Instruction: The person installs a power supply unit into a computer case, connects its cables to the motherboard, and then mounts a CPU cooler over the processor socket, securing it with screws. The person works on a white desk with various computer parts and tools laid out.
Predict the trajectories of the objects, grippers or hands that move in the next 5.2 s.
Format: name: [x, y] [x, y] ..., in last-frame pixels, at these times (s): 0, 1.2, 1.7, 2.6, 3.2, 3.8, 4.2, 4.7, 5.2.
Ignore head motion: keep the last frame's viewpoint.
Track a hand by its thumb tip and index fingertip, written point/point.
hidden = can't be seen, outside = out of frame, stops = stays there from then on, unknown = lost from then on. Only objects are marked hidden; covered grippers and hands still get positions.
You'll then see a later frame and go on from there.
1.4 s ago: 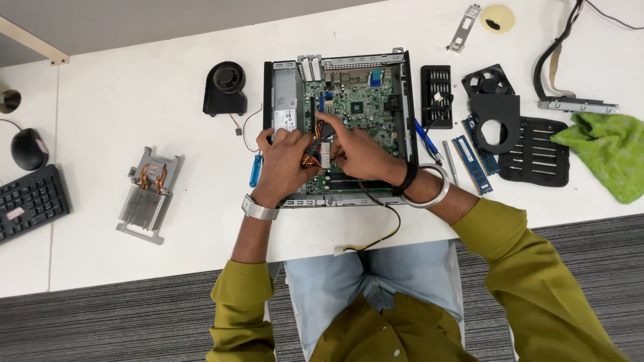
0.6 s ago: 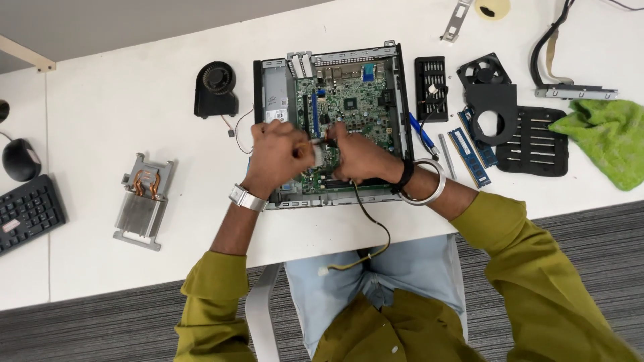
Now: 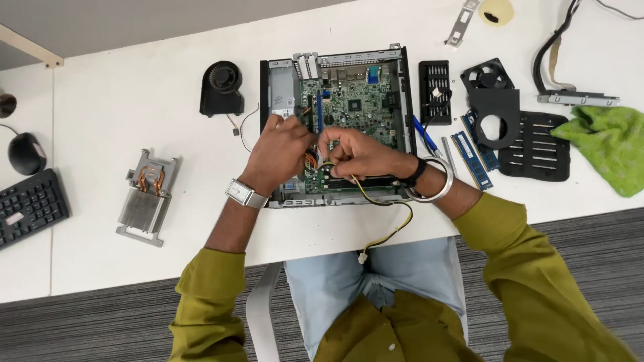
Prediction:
yellow and black power cable: [404, 205] [364, 220] [383, 224] [391, 230] [393, 233] [394, 228] [390, 234] [388, 236] [387, 238]
multicolored power cable bundle with white connector: [312, 158] [274, 126] [272, 128] [271, 124] [274, 126] [274, 125] [273, 127] stops
left hand: [298, 149]/[309, 142] [312, 169]/[310, 145] [305, 170]/[309, 147] [316, 173]/[307, 145] [314, 170]/[310, 145] [314, 170]/[311, 144] [308, 174]/[306, 152] [305, 162]/[309, 155] [306, 161]/[308, 155]
right hand: [332, 174]/[323, 156] [349, 187]/[342, 170] [350, 189]/[345, 174] [356, 190]/[347, 171] [358, 187]/[351, 173] [359, 190]/[348, 172] [354, 194]/[347, 177] stops

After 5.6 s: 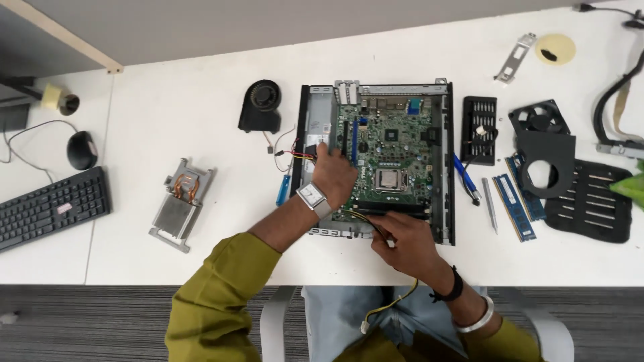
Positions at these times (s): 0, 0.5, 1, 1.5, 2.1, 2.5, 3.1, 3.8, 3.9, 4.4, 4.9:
yellow and black power cable: [411, 278] [377, 322] [370, 332] [427, 310] [451, 309] [437, 341] [448, 336] outside outside outside outside
multicolored power cable bundle with white connector: [306, 155] [302, 157] [305, 158] [313, 156] [316, 159] [322, 156] [320, 155] [318, 173] [317, 173] [363, 212] [373, 223]
left hand: [341, 185]/[343, 180] [340, 186]/[343, 176] [344, 185]/[347, 173] [343, 183]/[348, 176] [341, 181]/[345, 178] [351, 181]/[353, 180] [347, 178]/[350, 173] [351, 177]/[352, 174] [353, 175]/[354, 171] [360, 181]/[354, 167] [360, 183]/[354, 167]
right hand: [375, 235]/[368, 217] [375, 229]/[369, 212] [377, 228]/[372, 212] [378, 230]/[373, 213] [377, 234]/[373, 218] [377, 239]/[372, 223] [380, 231]/[374, 216] [385, 235]/[376, 220] [387, 234]/[378, 217] [437, 267]/[437, 246] [481, 236]/[484, 229]

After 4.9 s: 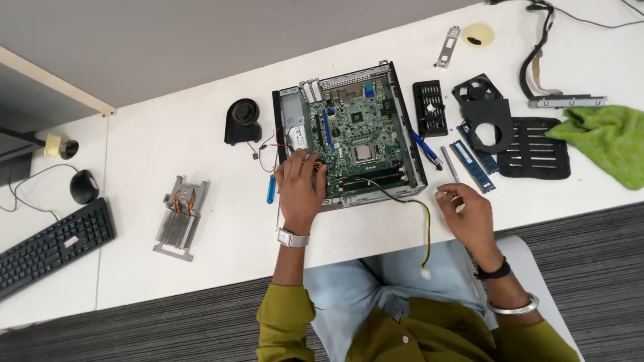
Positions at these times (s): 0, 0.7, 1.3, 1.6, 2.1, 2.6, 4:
metal CPU heatsink with copper pipes: [181, 217] [186, 210] [292, 204] [378, 248] [380, 153] [346, 128] [357, 131]
multicolored power cable bundle with white connector: [318, 164] [314, 132] stops
left hand: [322, 166]/[315, 155] [206, 230]/[159, 219] [293, 242]/[275, 193] [368, 273]/[351, 215] [364, 181]/[363, 162] [336, 130]/[343, 133] [344, 127]/[350, 138]
right hand: [436, 196]/[439, 191] [425, 194]/[430, 198] [396, 219]/[415, 188] [410, 246]/[405, 233] [415, 188]/[401, 191] [394, 172]/[401, 163] [399, 176]/[403, 181]

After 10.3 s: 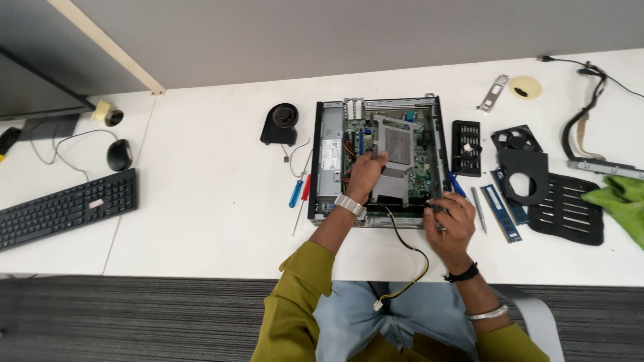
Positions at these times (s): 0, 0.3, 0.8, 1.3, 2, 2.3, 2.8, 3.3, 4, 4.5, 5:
left hand: [385, 153]/[385, 161] [389, 154]/[388, 165] [379, 151]/[378, 161] [379, 149]/[377, 161] [384, 153]/[383, 164] [381, 154]/[380, 164] [378, 146]/[380, 150] [369, 144]/[377, 147] [380, 148]/[382, 156] [385, 146]/[379, 162] [385, 147]/[373, 158]
right hand: [428, 208]/[429, 216] [430, 210]/[433, 213] [481, 254]/[503, 213] [340, 333]/[328, 311] [505, 322]/[446, 305] [408, 227]/[408, 222] [392, 197]/[410, 207] [385, 211]/[407, 217] [394, 205]/[407, 221] [394, 205]/[406, 220] [407, 192]/[410, 191]

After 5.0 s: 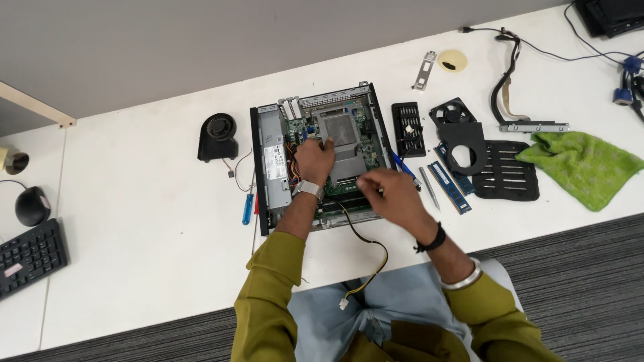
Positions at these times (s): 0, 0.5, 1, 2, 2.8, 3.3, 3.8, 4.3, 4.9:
slim silver screwdriver: [429, 188] [429, 188] [429, 188] [429, 188] [429, 188] [429, 188] [430, 186] [431, 184] [413, 168]
left hand: [331, 138]/[322, 151] [330, 142]/[320, 152] [333, 148]/[318, 156] [337, 161]/[321, 156] [335, 163]/[320, 157] [334, 166]/[320, 154] [344, 164]/[326, 138] [346, 148]/[341, 144] [372, 171]/[371, 158]
right hand: [361, 181]/[363, 179] [353, 158]/[359, 149] [357, 159]/[356, 144] [357, 157]/[351, 144] [358, 156]/[352, 144] [358, 159]/[354, 150] [403, 144]/[404, 140] [435, 195]/[441, 188] [408, 173]/[418, 153]

